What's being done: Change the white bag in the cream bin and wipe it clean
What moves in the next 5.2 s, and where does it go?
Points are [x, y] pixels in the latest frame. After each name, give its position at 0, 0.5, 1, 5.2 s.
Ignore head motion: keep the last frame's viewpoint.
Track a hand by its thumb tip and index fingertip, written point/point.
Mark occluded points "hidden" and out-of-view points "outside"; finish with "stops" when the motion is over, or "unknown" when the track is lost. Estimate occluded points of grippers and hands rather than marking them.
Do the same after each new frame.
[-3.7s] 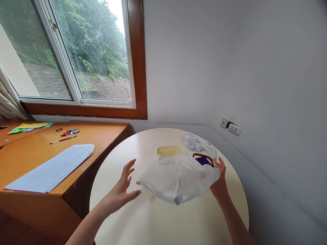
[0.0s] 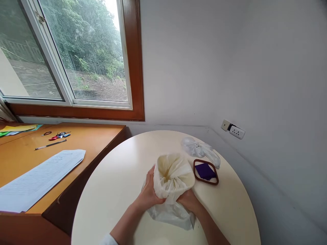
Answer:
white plastic bin liner: [173, 191] [172, 192] [166, 194] [178, 221]
small cream bin: [173, 180] [173, 183] [167, 183] [172, 184]
left hand: [166, 198]/[155, 165] [164, 201]/[154, 167] [164, 204]/[145, 166] [174, 215]/[171, 219]

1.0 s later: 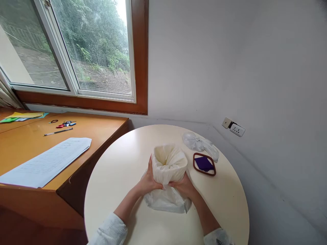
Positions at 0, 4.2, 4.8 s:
white plastic bin liner: [168, 178] [178, 199] [172, 185]
left hand: [166, 188]/[149, 154] [176, 194]/[172, 197] [157, 161]/[162, 155]

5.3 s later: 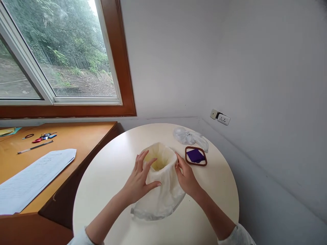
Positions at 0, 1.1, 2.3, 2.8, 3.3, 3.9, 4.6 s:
white plastic bin liner: [160, 184] [148, 178] [147, 194] stops
small cream bin: [161, 165] [154, 167] stops
brown bin rim ring: [196, 156] [195, 156] [190, 150] [144, 177] [134, 160] [143, 159] [154, 158]
left hand: [159, 180]/[158, 159] [130, 166]/[128, 170] [122, 169]/[115, 175] [133, 145]/[138, 155] [125, 145]/[124, 153] [134, 164]/[137, 172] [143, 166]/[142, 153]
right hand: [176, 165]/[175, 152] [194, 166]/[192, 165] [194, 169]/[191, 165] [168, 188]/[162, 192] [170, 178]/[163, 169] [161, 167]/[166, 172] [172, 161]/[174, 159]

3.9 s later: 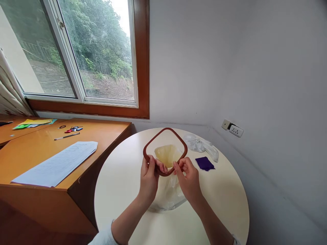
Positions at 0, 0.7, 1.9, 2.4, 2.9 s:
brown bin rim ring: [165, 152] [172, 154] [170, 155] stops
left hand: [155, 156]/[156, 164] [161, 161]/[159, 150] [167, 170]/[168, 165] [165, 171]/[166, 172] [165, 172]/[165, 173]
right hand: [176, 164]/[180, 169] [185, 160]/[186, 160] [177, 165]/[180, 150] [178, 165]/[179, 151] [180, 155]/[177, 152]

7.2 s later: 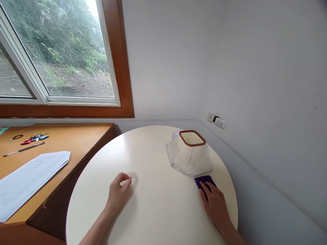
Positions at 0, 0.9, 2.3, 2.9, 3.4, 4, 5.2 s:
left hand: [131, 178]/[128, 181] [130, 180]/[125, 185] [132, 183]/[132, 186] [141, 188]/[142, 174] [142, 188]/[143, 174] [139, 188]/[142, 177] [137, 188]/[141, 179]
right hand: [201, 191]/[200, 183] [202, 190]/[201, 183] [168, 180]/[168, 185] [163, 184]/[161, 175] stops

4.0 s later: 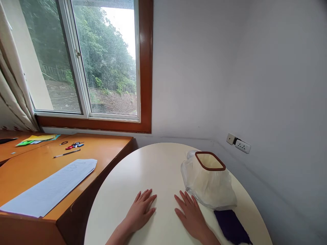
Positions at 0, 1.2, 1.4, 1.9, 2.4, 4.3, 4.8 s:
white plastic bin liner: [209, 183] [209, 183] [209, 183] [209, 183] [199, 186] outside outside
small cream bin: [209, 172] [209, 172] [209, 172] [209, 172] [206, 172] [153, 195] [162, 194]
brown bin rim ring: [210, 161] [210, 161] [210, 161] [210, 161] [208, 161] [156, 184] [158, 179]
right hand: [177, 209]/[175, 196] [177, 209]/[175, 196] [177, 209]/[175, 196] [200, 181]/[201, 169] [205, 168]/[207, 168] [147, 194]/[148, 202] [153, 201]/[152, 205]

